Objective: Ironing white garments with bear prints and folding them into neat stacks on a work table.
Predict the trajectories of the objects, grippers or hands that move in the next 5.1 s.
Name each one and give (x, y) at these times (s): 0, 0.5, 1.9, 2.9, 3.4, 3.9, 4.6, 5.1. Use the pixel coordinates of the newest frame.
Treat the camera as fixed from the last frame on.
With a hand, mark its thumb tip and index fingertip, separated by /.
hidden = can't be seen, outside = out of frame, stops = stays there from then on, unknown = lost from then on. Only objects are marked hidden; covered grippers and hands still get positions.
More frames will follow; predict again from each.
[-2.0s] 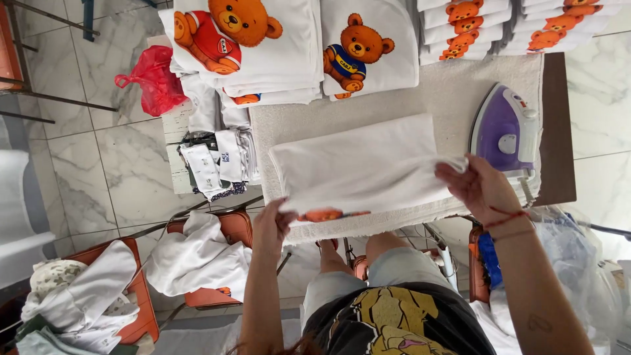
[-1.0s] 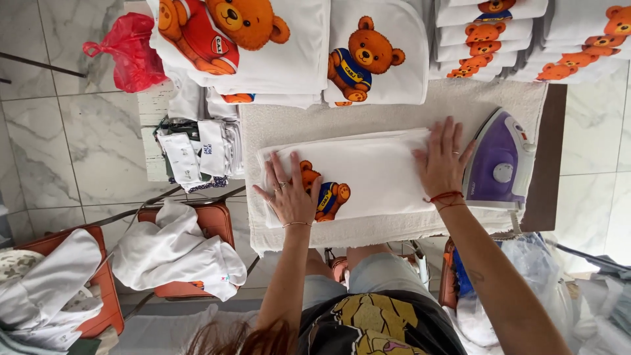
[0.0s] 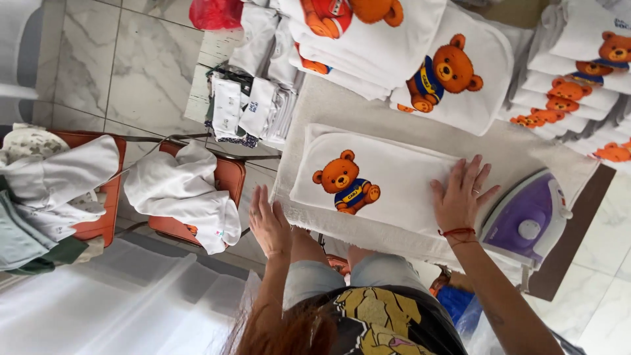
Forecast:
white cloth with blue-shirted bear print: (380, 180) (382, 183) (357, 192) (586, 49) stops
white cloth with blue-shirted bear print: (187, 199) (187, 199) (187, 199) (187, 199) (196, 210) (200, 205) (140, 250) (78, 234)
crumpled pile of white cloths: (173, 187) (173, 187) (173, 187) (173, 187) (173, 187) (173, 187) (173, 187) (194, 217)
left hand: (276, 202)/(264, 186) (372, 208)/(364, 212) (336, 204)/(328, 207) (321, 223)/(332, 215) (226, 229)/(227, 229) (211, 230)/(225, 233) (184, 254)/(193, 256) (185, 250)/(198, 252)
right hand: (435, 179)/(462, 160) (377, 179)/(392, 169) (369, 197)/(381, 196) (478, 102)/(493, 71) (315, 206)/(314, 196) (205, 226)/(212, 228) (54, 262)/(69, 261) unknown

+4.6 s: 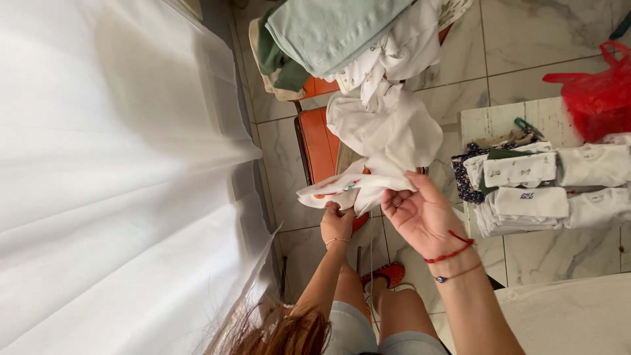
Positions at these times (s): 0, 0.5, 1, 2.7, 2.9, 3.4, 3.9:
white cloth with blue-shirted bear print: (360, 182) (463, 178) outside (562, 334) outside outside outside
crumpled pile of white cloths: (385, 126) (354, 172) (358, 165) outside stops
left hand: (352, 211)/(345, 214) (325, 187)/(319, 193) (302, 154)/(300, 154) (342, 273)/(325, 244) outside outside unknown

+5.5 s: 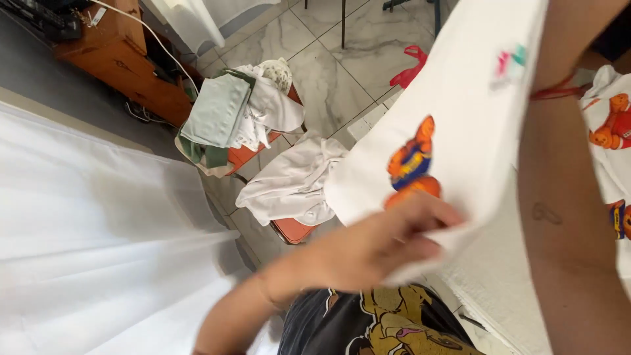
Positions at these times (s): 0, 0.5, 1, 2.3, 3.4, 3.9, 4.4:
white cloth with blue-shirted bear print: (439, 158) (482, 183) (307, 167) (296, 208) (344, 124) (499, 226) (626, 322)
left hand: (429, 244)/(453, 217) (365, 210)/(331, 146) (322, 189)/(338, 183) (219, 217)/(248, 205) (211, 80)/(183, 56) (359, 179)/(359, 164) (475, 269)/(499, 262)

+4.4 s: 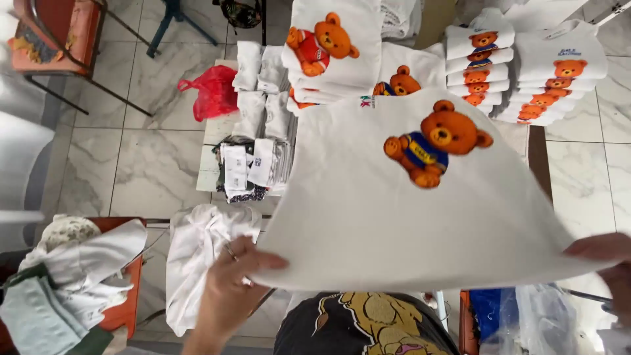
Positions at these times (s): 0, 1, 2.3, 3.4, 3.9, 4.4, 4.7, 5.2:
white cloth with blue-shirted bear print: (404, 197) (379, 183) (383, 211) (368, 174) (368, 180) (367, 176) (371, 183) (371, 180)
left hand: (279, 277)/(278, 264) (322, 149)/(317, 145) (298, 264)/(303, 259) (309, 156)/(310, 148) (311, 157)/(310, 150) (311, 155)/(310, 149) (311, 156)/(310, 148) (315, 164)/(311, 157)
right hand: (598, 297)/(580, 261) (426, 167)/(426, 167) (467, 259)/(464, 262) (419, 157)/(420, 155) (416, 150)/(416, 148) (419, 183)/(411, 180) (416, 157)/(419, 156) (415, 171)/(423, 167)

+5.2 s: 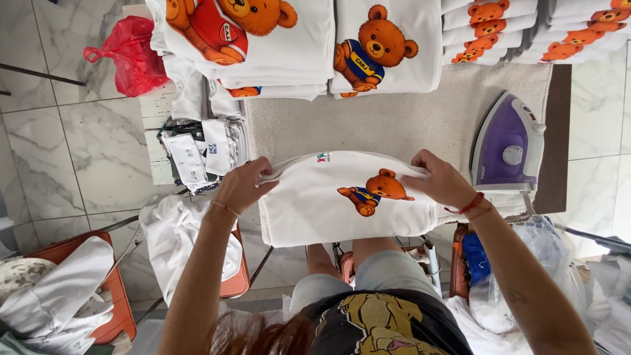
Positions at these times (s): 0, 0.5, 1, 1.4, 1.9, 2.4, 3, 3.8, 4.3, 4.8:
white cloth with blue-shirted bear print: (347, 199) (370, 258) (351, 200) (359, 184) (368, 177) (354, 170) (353, 175) (357, 184) (358, 187) (368, 187)
left hand: (274, 185)/(267, 176) (223, 265)/(167, 285) (285, 268)/(284, 276) (277, 245)/(287, 240) (321, 139)/(313, 115) (307, 144)/(302, 121) (288, 250)/(279, 247) (300, 269)/(301, 263) (294, 258)/(301, 247) (271, 248)/(269, 224)
right hand: (401, 181)/(412, 171) (561, 207)/(559, 182) (440, 251)/(424, 255) (442, 219)/(438, 215) (455, 119)/(461, 118) (390, 145)/(403, 117) (413, 238)/(423, 241) (407, 242)/(416, 243) (433, 235)/(433, 238) (511, 220)/(505, 195)

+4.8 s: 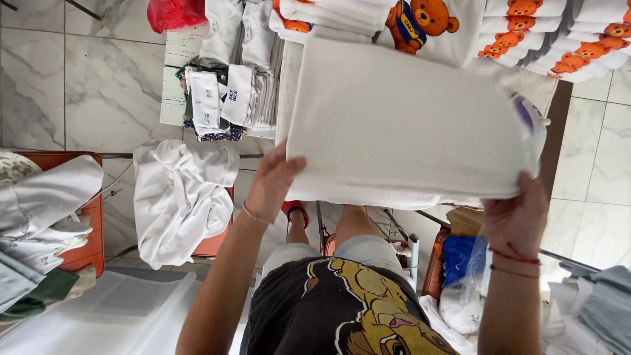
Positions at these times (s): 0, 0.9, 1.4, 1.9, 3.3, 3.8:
white cloth with blue-shirted bear print: (404, 123) (369, 149) (371, 148) (366, 149) (359, 147) (354, 149)
purple and white iron: (525, 113) (525, 113) (511, 147) (406, 154) (330, 131) (348, 88)
left hand: (306, 162)/(307, 141) (287, 217)/(284, 218) (300, 209)/(287, 210) (293, 212)/(288, 221) (285, 215)/(289, 215) (286, 213)/(289, 216)
right hand: (521, 174)/(515, 157) (418, 226)/(417, 226) (526, 144)/(547, 141) (405, 152)/(420, 141) (327, 134)/(327, 110) (342, 85)/(348, 60)

